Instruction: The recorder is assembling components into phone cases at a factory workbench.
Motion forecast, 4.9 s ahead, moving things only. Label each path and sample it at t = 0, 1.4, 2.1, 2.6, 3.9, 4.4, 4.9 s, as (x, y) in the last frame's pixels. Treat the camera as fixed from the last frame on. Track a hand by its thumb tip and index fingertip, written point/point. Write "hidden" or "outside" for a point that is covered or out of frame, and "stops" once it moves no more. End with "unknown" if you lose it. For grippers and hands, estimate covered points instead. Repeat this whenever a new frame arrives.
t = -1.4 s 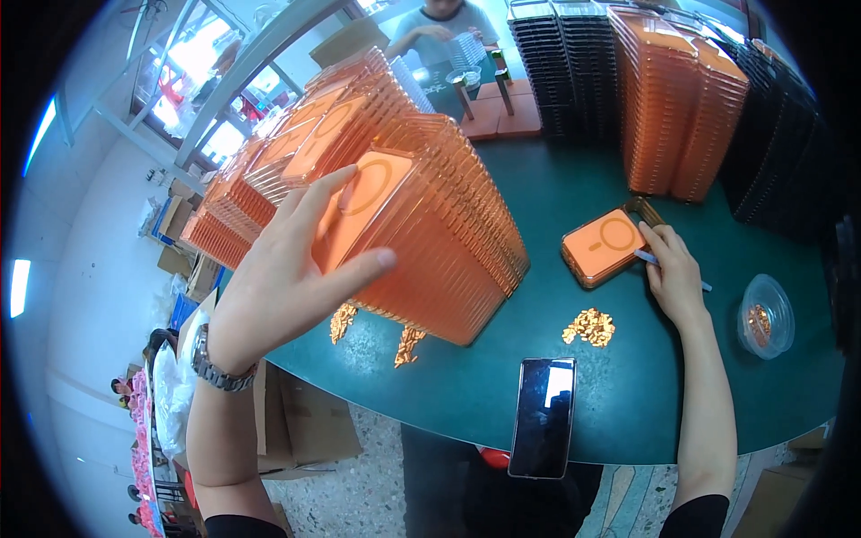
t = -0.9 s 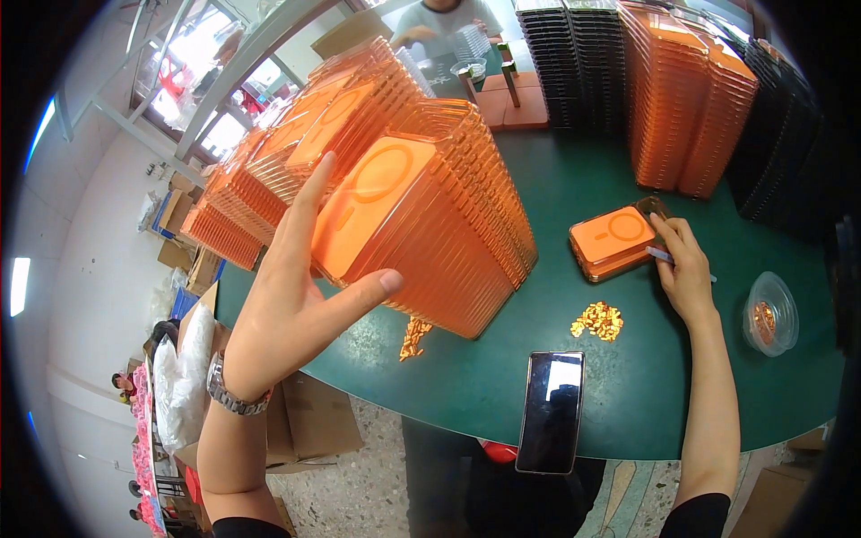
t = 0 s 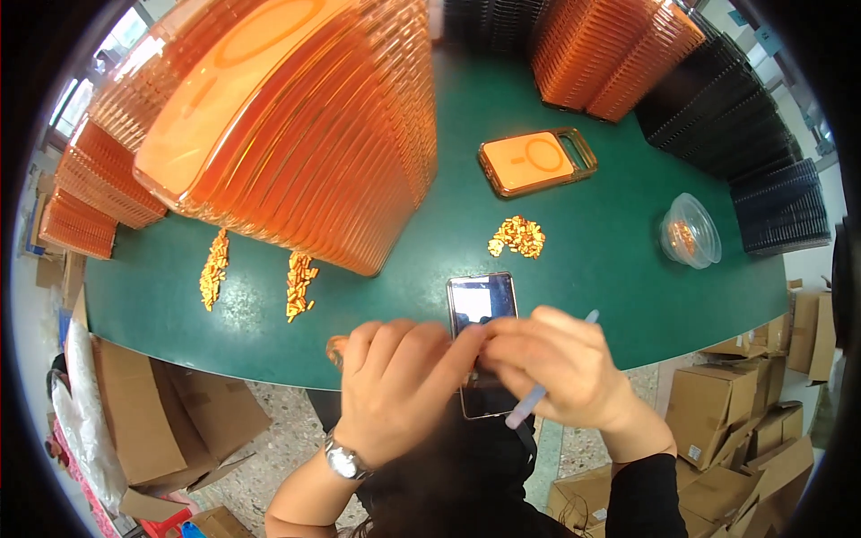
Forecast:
orange phone case with clear rim: (417, 360) (395, 383) (389, 386) (387, 385) (356, 391) (320, 399) (317, 399)
light blue pen-shaped tool: (549, 374) (545, 268) (464, 347) (464, 346) (441, 337) (367, 309) (351, 310)
left hand: (446, 361)/(467, 324) (399, 348)/(398, 344) (404, 347)/(396, 347) (406, 346)/(397, 345) (376, 355)/(362, 355) (310, 376)/(311, 365) (310, 373)/(307, 364)
right hand: (498, 362)/(493, 346) (522, 273)/(525, 265) (431, 351)/(428, 341) (434, 346)/(432, 338) (398, 354)/(395, 336) (338, 309)/(328, 300) (329, 309)/(330, 301)

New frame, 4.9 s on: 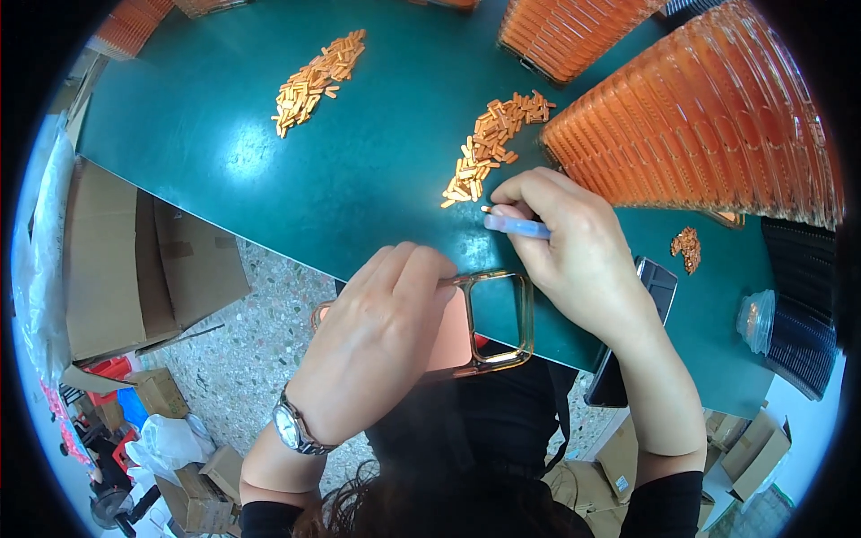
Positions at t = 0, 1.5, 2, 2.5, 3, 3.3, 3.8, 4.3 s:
orange phone case with clear rim: (430, 330) (431, 332) (428, 332) (418, 322) (423, 324) (459, 346) (537, 366) (529, 358)
light blue pen-shaped tool: (535, 231) (562, 275) (559, 283) (384, 84) (375, 117) (570, 318) (615, 330) (616, 317)
left hand: (442, 291)/(442, 277) (446, 288)/(431, 281) (446, 296)/(433, 294) (410, 297)/(424, 271) (412, 298)/(425, 271) (452, 305)/(465, 282) (533, 315)/(525, 308) (542, 309)/(520, 304)
right hand: (503, 214)/(507, 205) (497, 286)/(492, 248) (485, 294)/(495, 270) (363, 93)/(382, 92) (364, 122)/(368, 110) (529, 292)/(538, 276) (568, 331)/(580, 326) (571, 315)/(571, 299)

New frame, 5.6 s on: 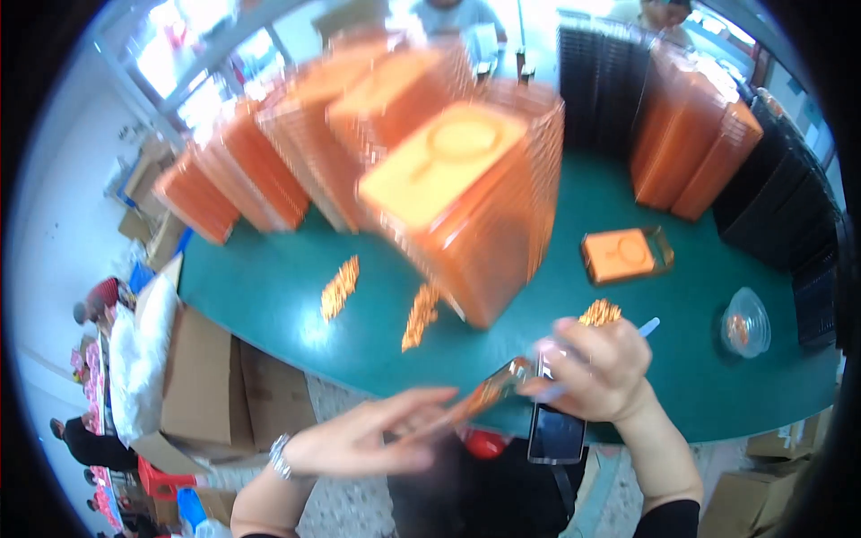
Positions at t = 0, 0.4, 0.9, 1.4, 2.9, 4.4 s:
orange phone case with clear rim: (464, 408) (446, 90) (450, 142) (458, 137) hidden hidden
orange phone case with clear rim: (626, 254) (626, 254) (634, 252) (661, 229) (361, 398) (438, 407)
light blue pen-shaped tool: (599, 360) (679, 291) (678, 295) (692, 295) (368, 295) (519, 381)
left hand: (430, 467)/(447, 393) (469, 163)/(398, 56) (450, 239)/(428, 100) (396, 347)/(258, 220) (410, 404)/(418, 391) (453, 390)/(446, 388)
right hand: (543, 360)/(535, 340) (663, 280)/(661, 256) (662, 284)/(661, 261) (677, 277)/(683, 262) (360, 298)/(363, 294) (481, 398)/(476, 366)

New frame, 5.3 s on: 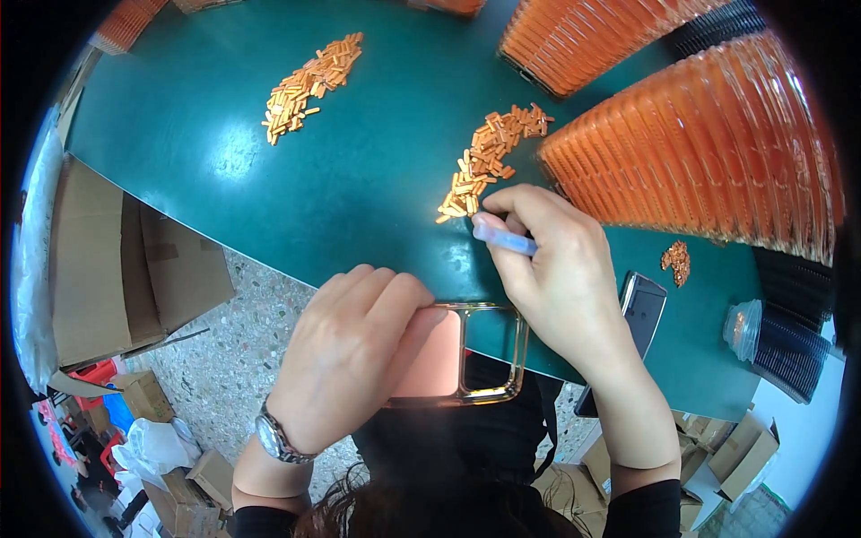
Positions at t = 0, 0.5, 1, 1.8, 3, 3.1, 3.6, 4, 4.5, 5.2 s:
orange phone case with clear rim: (425, 355) (429, 353) (457, 355) (470, 352) (459, 351) (462, 342) (488, 364) (495, 352) (497, 353) (511, 355)
light blue pen-shaped tool: (514, 242) (529, 230) (596, 304) (542, 297) (583, 312) (581, 315) (679, 331) (674, 322) (670, 301) (680, 306)
left hand: (425, 313)/(412, 308) (427, 310)/(413, 307) (445, 308)/(442, 297) (465, 298)/(449, 289) (475, 303)/(450, 302) (472, 297)/(449, 297) (480, 317)/(486, 304) (489, 311)/(497, 302) (489, 313)/(496, 304) (510, 314)/(515, 308)
right hand: (486, 225)/(496, 215) (501, 230)/(506, 225) (535, 310)/(541, 303) (514, 291)/(527, 280) (525, 313)/(519, 284) (517, 309)/(515, 280) (667, 317)/(670, 303) (653, 305)/(660, 276) (661, 292)/(661, 281) (671, 301)/(674, 296)

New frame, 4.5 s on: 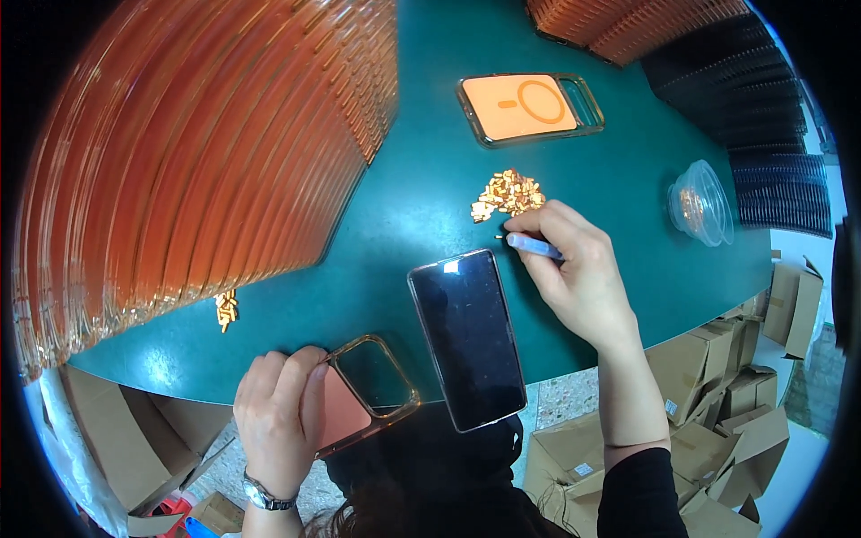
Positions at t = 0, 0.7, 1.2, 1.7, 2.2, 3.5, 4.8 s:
orange phone case with clear rim: (530, 108) (530, 108) (530, 108) (530, 108) (530, 108) (530, 108) (544, 77)
light blue pen-shaped tool: (541, 247) (533, 258) (411, 336) (402, 345) (434, 318) (601, 127) (602, 148)
left hand: (317, 368)/(314, 361) (331, 363)/(324, 359) (327, 354)/(319, 358) (335, 356)/(318, 364) (334, 353)/(319, 362) unknown
right hand: (522, 244)/(515, 232) (517, 258)/(516, 251) (358, 364)/(373, 350) (375, 344)/(358, 339) (386, 349)/(351, 312) (581, 113)/(576, 84) (590, 130)/(593, 113)

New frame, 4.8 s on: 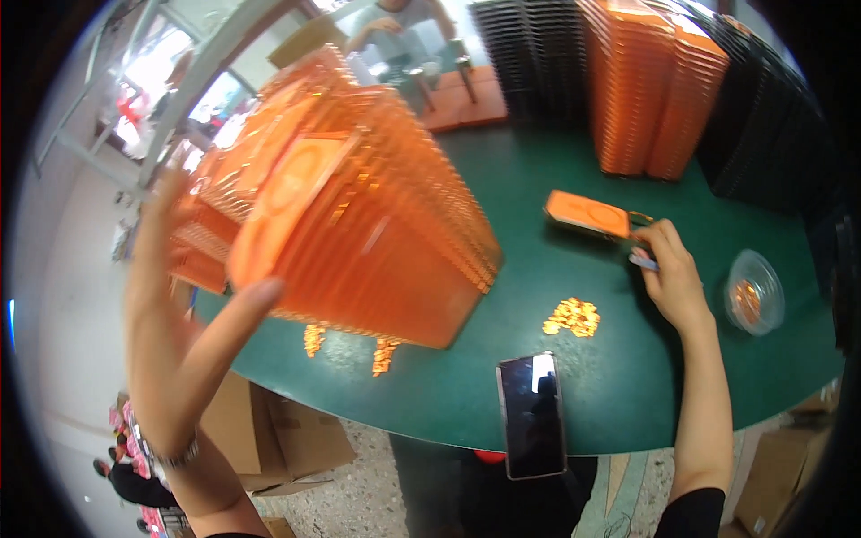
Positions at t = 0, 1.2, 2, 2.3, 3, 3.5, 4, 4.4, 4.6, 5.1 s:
orange phone case with clear rim: (597, 218) (438, 445) (437, 439) (437, 439) (438, 438) (435, 441) (434, 440) (434, 440) (433, 441) (388, 457)
light blue pen-shaped tool: (650, 265) (609, 360) (603, 351) (600, 346) (508, 422) (497, 413) (514, 403) (513, 408) (514, 406) (452, 373)
left hand: (253, 282)/(187, 165) (445, 422)/(448, 412) (447, 416)/(448, 409) (446, 412)/(449, 408) (451, 407)/(447, 403) (449, 409)/(446, 410) (454, 411)/(447, 409) (456, 416)/(447, 411) (458, 415)/(447, 411) (394, 439)/(395, 430)
right hand: (639, 252)/(639, 237) (588, 349)/(567, 333) (585, 347)/(588, 340) (583, 345)/(590, 342) (492, 417)/(484, 408) (479, 410)/(468, 402) (483, 420)/(477, 382) (481, 418)/(475, 400) (484, 418)/(473, 397) (438, 372)/(407, 343)

